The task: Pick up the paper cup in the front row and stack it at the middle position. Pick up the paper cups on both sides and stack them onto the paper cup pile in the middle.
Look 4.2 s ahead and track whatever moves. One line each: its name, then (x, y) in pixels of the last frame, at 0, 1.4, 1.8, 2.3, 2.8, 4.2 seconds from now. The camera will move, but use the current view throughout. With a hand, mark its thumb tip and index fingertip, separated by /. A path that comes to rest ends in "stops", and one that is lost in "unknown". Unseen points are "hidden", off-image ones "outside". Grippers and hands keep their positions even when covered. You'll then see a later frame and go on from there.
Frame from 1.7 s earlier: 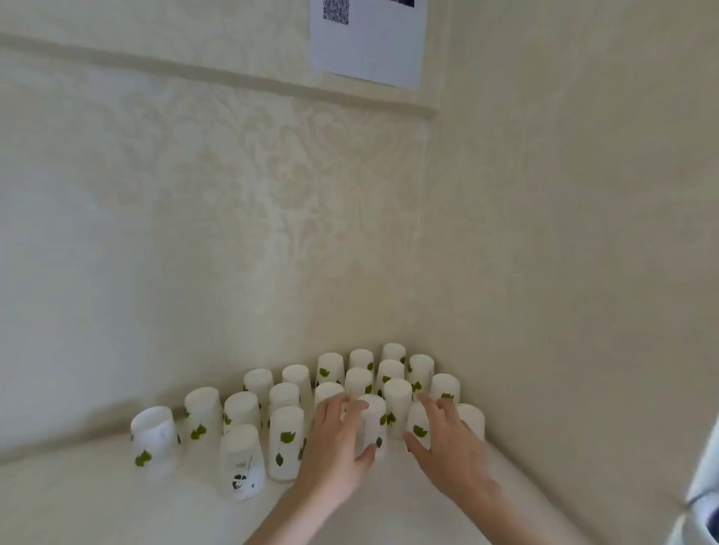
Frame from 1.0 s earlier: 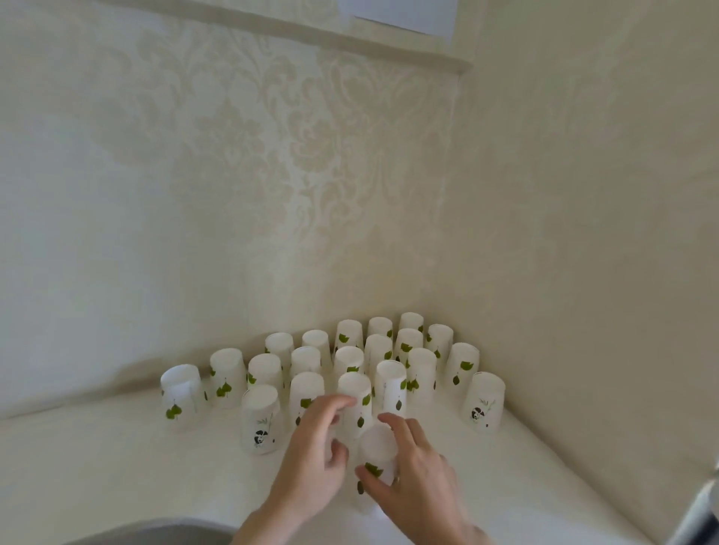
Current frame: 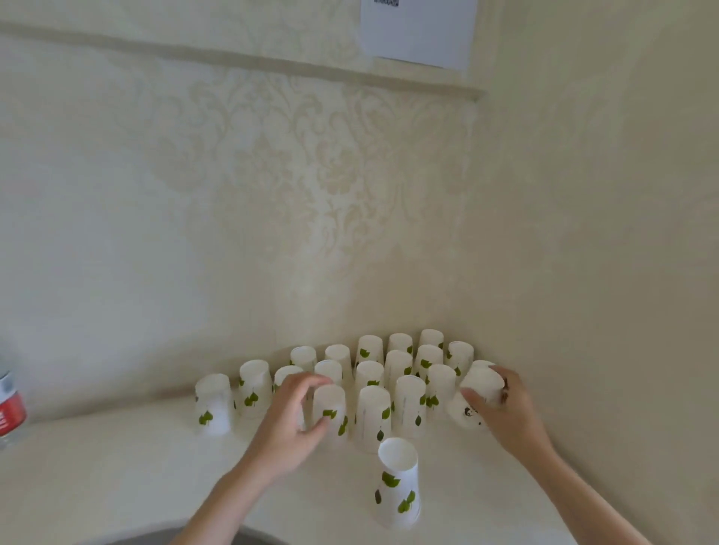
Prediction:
white paper cup with green leaves: (410, 405) (420, 364) (401, 449) (401, 481) hidden hidden
white paper cup with panda print: (292, 415) (292, 415) (292, 435) (395, 406) (395, 459) hidden
white paper cup with green leaves: (440, 389) (440, 389) (440, 389) (450, 390) (430, 361) (399, 468)
white paper cup with green leaves: (373, 417) (373, 417) (373, 417) (373, 417) (373, 417) (399, 423)
left hand: (331, 418)/(333, 380) (378, 456)/(368, 376) (307, 424)/(301, 391) (405, 403)/(403, 359) (363, 358)/(363, 349) (405, 432)/(407, 386)
right hand: (463, 392)/(485, 371) (421, 358)/(430, 331) (392, 451)/(387, 390) (443, 377)/(454, 351) (426, 350)/(432, 325) (468, 383)/(486, 362)

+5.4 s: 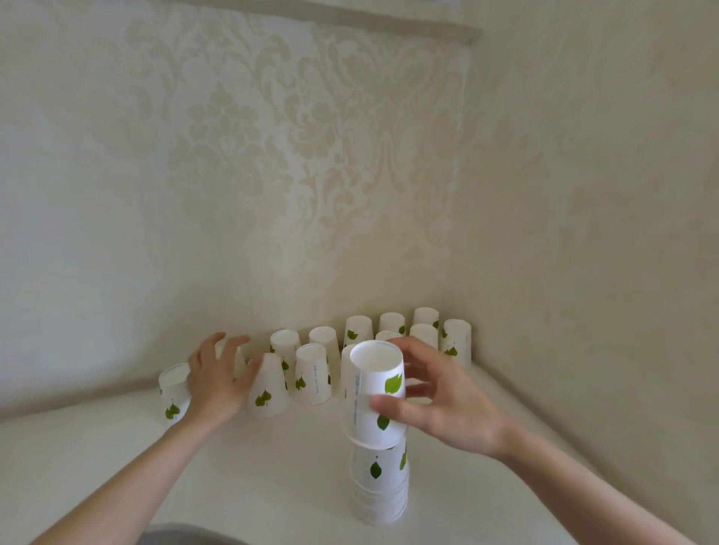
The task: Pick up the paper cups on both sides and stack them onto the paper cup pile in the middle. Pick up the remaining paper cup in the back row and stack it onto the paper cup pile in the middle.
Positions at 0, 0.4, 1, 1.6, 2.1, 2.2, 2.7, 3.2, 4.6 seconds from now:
white paper cup with green leaves: (375, 393) (376, 423) (379, 438) (379, 438) hidden hidden hidden hidden hidden
white paper cup with green leaves: (230, 362) (230, 362) (231, 365) (344, 332) (375, 462) (375, 462) hidden hidden hidden
white paper cup with green leaves: (456, 342) (456, 342) (451, 341) (475, 332) (391, 365) (384, 393) (383, 436) (383, 436) hidden
white paper cup with green leaves: (174, 393) (174, 393) (174, 393) (174, 393) (174, 393) (174, 393) (174, 387) (202, 349) hidden
white paper cup with green leaves: (424, 336) (424, 336) (424, 336) (424, 336) (424, 336) (424, 336) (424, 336) (443, 339) (384, 435)
white paper cup with green leaves: (266, 384) (266, 384) (266, 384) (266, 384) (266, 384) (266, 384) (266, 384) (266, 384) (271, 349)
white paper cup with green leaves: (388, 337) (388, 337) (388, 337) (388, 337) (388, 337) (388, 337) (388, 337) (388, 337) (386, 356)
left hand: (261, 357)/(248, 340) (239, 357)/(233, 346) (235, 362)/(224, 361) (334, 316)/(312, 304) (333, 434)/(330, 347) (270, 394)/(266, 339) (196, 388)/(173, 361) (215, 341)/(181, 307) (288, 348)/(265, 325)
right hand: (370, 398)/(372, 354) (367, 429)/(372, 384) (449, 340)/(458, 313) (474, 314)/(482, 293) (397, 347)/(385, 310) (383, 378)/(370, 340) (424, 356)/(446, 321) (430, 337)/(461, 313) (376, 361)/(399, 332)

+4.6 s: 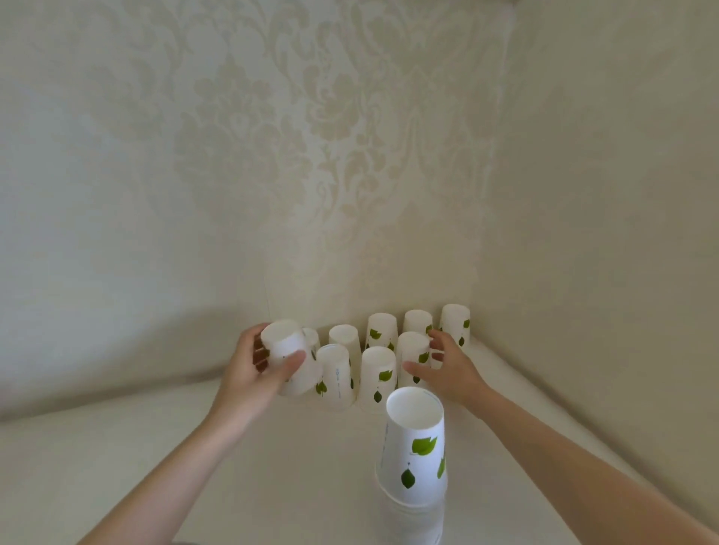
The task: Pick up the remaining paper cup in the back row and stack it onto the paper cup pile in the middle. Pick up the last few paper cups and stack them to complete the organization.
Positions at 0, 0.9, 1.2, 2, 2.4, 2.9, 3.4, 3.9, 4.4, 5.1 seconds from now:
white paper cup with green leaves: (290, 356) (416, 487) hidden hidden hidden hidden hidden hidden hidden hidden
white paper cup with green leaves: (413, 358) (427, 403) (414, 464) (414, 464) hidden hidden hidden hidden hidden hidden
white paper cup with green leaves: (334, 375) (334, 375) (330, 375) (415, 367) (413, 424) (407, 464) hidden hidden hidden hidden
white paper cup with green leaves: (377, 375) (377, 375) (377, 375) (457, 335) (571, 340) (418, 366) (407, 418) (394, 414) hidden hidden
white paper cup with green leaves: (311, 343) (311, 343) (311, 343) hidden hidden (257, 447) (265, 373) (389, 347) (397, 401) (397, 401)
left hand: (309, 354)/(283, 326) (310, 414)/(319, 355) (341, 381)/(316, 340) (437, 360)/(423, 302) (430, 425)/(422, 361) (266, 495)/(288, 407) (276, 406)/(262, 361) (398, 362)/(394, 313) (372, 328)/(371, 305) (355, 335)/(335, 311)
right hand: (404, 365)/(427, 332) (420, 399)/(418, 356) (465, 464)/(421, 391) (432, 336)/(443, 330) (564, 326)/(568, 323) (412, 363)/(408, 335) (401, 429)/(391, 380) (395, 440)/(388, 385) (485, 357)/(495, 334) (449, 322)/(467, 309)

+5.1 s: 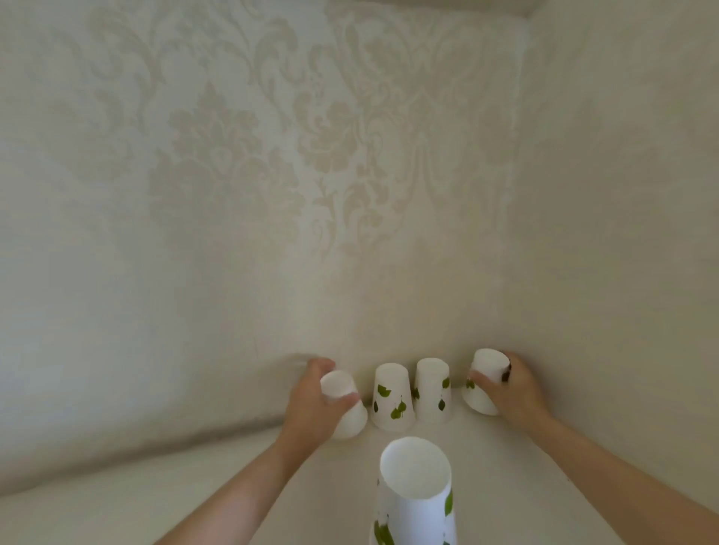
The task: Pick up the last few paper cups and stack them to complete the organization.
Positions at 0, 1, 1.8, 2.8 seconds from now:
plain white paper cup: (343, 403) outside hidden hidden
white paper cup with green leaves: (486, 381) (432, 425) (419, 494) hidden
white paper cup with green leaves: (392, 396) (392, 396) (395, 389) (416, 535)
white paper cup with green leaves: (433, 389) hidden (434, 388) (434, 368)
left hand: (359, 394)/(335, 364) (356, 527)/(376, 406) (417, 395)/(391, 367) outside/(415, 449)
right hand: (469, 373)/(489, 356) (431, 424)/(422, 371) (418, 384)/(435, 360) (437, 369)/(430, 331)

